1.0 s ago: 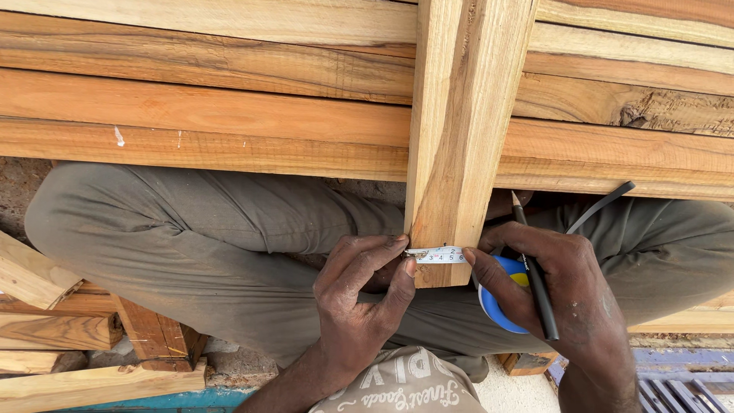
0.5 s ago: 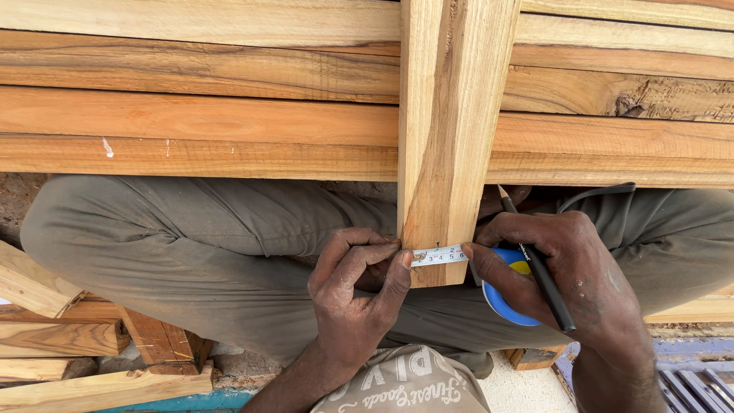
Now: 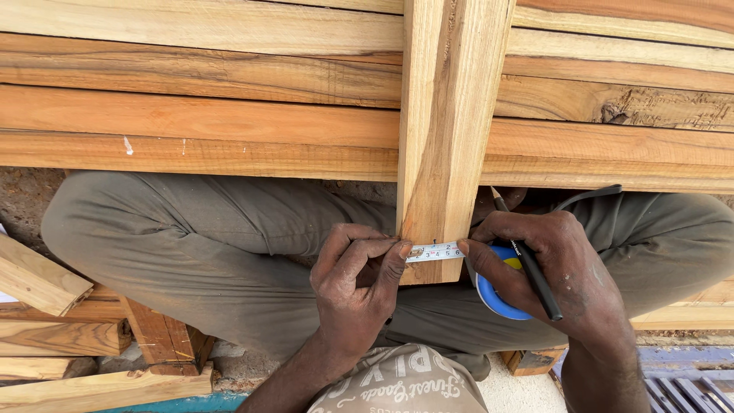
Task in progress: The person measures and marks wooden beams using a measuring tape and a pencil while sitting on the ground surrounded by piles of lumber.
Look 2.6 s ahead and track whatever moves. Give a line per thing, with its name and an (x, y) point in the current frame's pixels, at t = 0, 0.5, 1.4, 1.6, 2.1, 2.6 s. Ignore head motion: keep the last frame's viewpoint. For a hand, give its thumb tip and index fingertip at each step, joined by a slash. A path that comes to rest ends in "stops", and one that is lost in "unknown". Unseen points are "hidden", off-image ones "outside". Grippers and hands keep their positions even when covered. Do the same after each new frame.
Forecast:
blue and white measuring tape: (502, 283) (392, 404) (335, 363) outside (350, 358) (454, 355)
black pencil: (526, 255) (427, 390) (486, 228) (608, 303) outside (699, 394)
short pale wooden beam with dark streak: (452, 109) (452, 109) (489, 102) (588, 186) outside outside
left hand: (407, 251)/(400, 247) (373, 351)/(384, 346) outside/(356, 362) outside/(353, 349) (361, 368)/(357, 329) (480, 375)/(482, 286)
right hand: (463, 252)/(476, 253) (366, 369)/(389, 352) (420, 220)/(529, 167) (517, 286)/(615, 232) outside (695, 368)/(678, 311)

